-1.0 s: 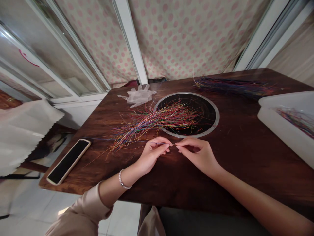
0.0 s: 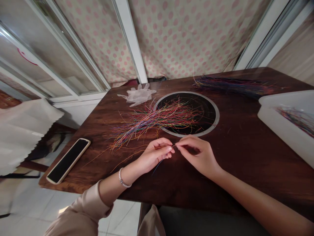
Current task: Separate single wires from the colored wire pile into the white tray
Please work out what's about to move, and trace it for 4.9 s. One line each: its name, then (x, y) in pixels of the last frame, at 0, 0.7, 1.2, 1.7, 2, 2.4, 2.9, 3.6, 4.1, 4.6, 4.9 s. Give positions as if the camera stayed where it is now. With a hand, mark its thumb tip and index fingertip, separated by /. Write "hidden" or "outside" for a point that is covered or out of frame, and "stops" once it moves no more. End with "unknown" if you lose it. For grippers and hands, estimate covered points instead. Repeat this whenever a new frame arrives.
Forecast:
left hand: (173, 149)/(172, 146) (174, 148)/(171, 145) (175, 150)/(173, 147) (174, 149)/(173, 147) (173, 147)/(171, 144) (173, 148)/(173, 146) (173, 148)/(174, 147) (174, 148)/(176, 149) (176, 150)/(173, 152) (174, 147)/(170, 150) (175, 148)/(171, 150)
right hand: (180, 146)/(176, 148) (180, 146)/(176, 148) (181, 143)/(179, 143) (181, 145)/(179, 146) (179, 147)/(177, 149) (179, 146)/(177, 148) (179, 146)/(175, 139) (180, 148)/(177, 151) (180, 150)/(175, 153) (178, 145)/(176, 147) (176, 147)/(175, 152)

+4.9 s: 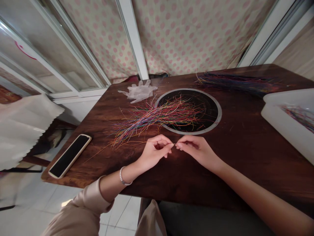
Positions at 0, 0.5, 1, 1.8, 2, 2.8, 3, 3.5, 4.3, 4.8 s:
left hand: (176, 145)/(172, 147) (177, 146)/(173, 149) (176, 145)/(172, 151) (176, 145)/(172, 151) (176, 144)/(171, 151) (175, 148)/(173, 152) (175, 147)/(174, 152) (174, 145)/(176, 150) (174, 145)/(178, 151) (174, 144)/(177, 148)
right hand: (178, 144)/(176, 149) (178, 145)/(176, 147) (178, 145)/(177, 148) (178, 146)/(178, 149) (180, 146)/(178, 149) (182, 149)/(180, 151) (183, 148)/(180, 151) (185, 146)/(181, 148) (185, 146)/(182, 149) (182, 141)/(179, 146)

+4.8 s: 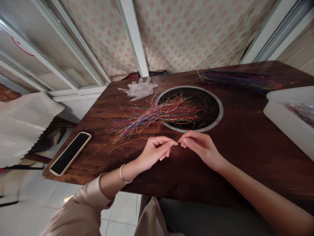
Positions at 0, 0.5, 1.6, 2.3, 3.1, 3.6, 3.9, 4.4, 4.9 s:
thin blue and yellow twisted wire: (178, 143) (179, 144) (179, 146) (178, 145) (178, 143) (178, 144) (181, 137) (180, 138) (181, 135)
left hand: (174, 142)/(178, 146) (174, 143)/(179, 147) (178, 148)/(179, 150) (175, 147)/(178, 148) (176, 143)/(177, 148) (176, 144)/(177, 150) (178, 149)/(179, 148) (175, 145)/(172, 135) (170, 139)/(173, 147)
right hand: (183, 139)/(180, 144) (184, 140)/(179, 144) (181, 140)/(185, 149) (180, 140)/(181, 148) (181, 141)/(180, 144) (185, 143)/(180, 146) (193, 133)/(191, 135) (201, 125)/(199, 129) (203, 121)/(201, 124)

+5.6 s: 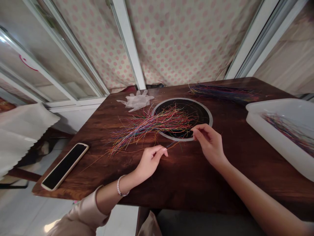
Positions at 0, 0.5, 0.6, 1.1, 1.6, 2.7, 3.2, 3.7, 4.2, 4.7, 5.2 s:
thin blue and yellow twisted wire: (175, 145) (165, 142) (166, 142) (174, 143) (214, 118) hidden hidden hidden hidden hidden hidden
thin orange wire: hidden hidden hidden hidden hidden hidden hidden hidden (145, 121) (161, 116) (165, 128)
left hand: (165, 147)/(166, 158) (164, 145)/(162, 157) (166, 146)/(164, 159) (171, 154)/(171, 169) (172, 157)/(179, 166) (173, 161)/(176, 171) (169, 160)/(176, 159) (169, 163)/(177, 164) (172, 167)/(177, 166) (172, 167)/(177, 166) (172, 166)/(178, 163)
right hand: (194, 130)/(193, 131) (174, 154)/(163, 148) (174, 155)/(163, 148) (190, 137)/(180, 131) (238, 120)/(228, 115) (289, 118)/(281, 111) (190, 117)/(181, 113) (156, 110)/(151, 107) (152, 114)/(150, 116) (169, 104)/(168, 106) (237, 94)/(237, 88)

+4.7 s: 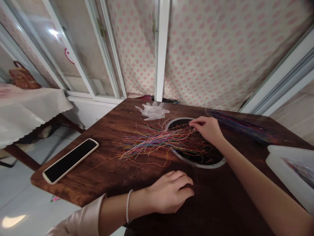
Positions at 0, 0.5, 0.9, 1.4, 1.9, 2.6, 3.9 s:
thin orange wire: (180, 133) (185, 147) (191, 164) (185, 167) (186, 165) (186, 167) (185, 168)
left hand: (188, 194)/(193, 194) (187, 192)/(194, 191) (194, 184)/(194, 171) (183, 163)/(181, 177) (182, 160)/(184, 169) (184, 164)/(183, 165) (185, 165)/(184, 168)
right hand: (191, 124)/(190, 125) (272, 134)/(273, 129) (200, 158)/(199, 159) (190, 168)/(187, 168) (192, 167)/(188, 165) (190, 166)/(185, 165) (188, 170)/(185, 168)

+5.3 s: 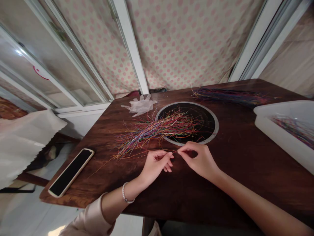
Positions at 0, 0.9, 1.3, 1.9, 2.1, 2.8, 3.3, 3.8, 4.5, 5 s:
left hand: (174, 152)/(174, 159) (169, 155)/(170, 153) (171, 159)/(176, 157) (169, 161)/(174, 157) (168, 158)/(174, 154) (167, 155)/(170, 157) (167, 156)/(171, 156) (167, 156)/(171, 158) (169, 161)/(176, 159) (170, 157)/(173, 159)
right hand: (180, 151)/(179, 156) (180, 153)/(179, 154) (178, 156)/(178, 157) (178, 158)/(177, 159) (177, 156)/(176, 157) (177, 152)/(174, 153) (179, 144)/(176, 155) (178, 151)/(176, 158) (176, 157)/(177, 162) (177, 158)/(173, 161)

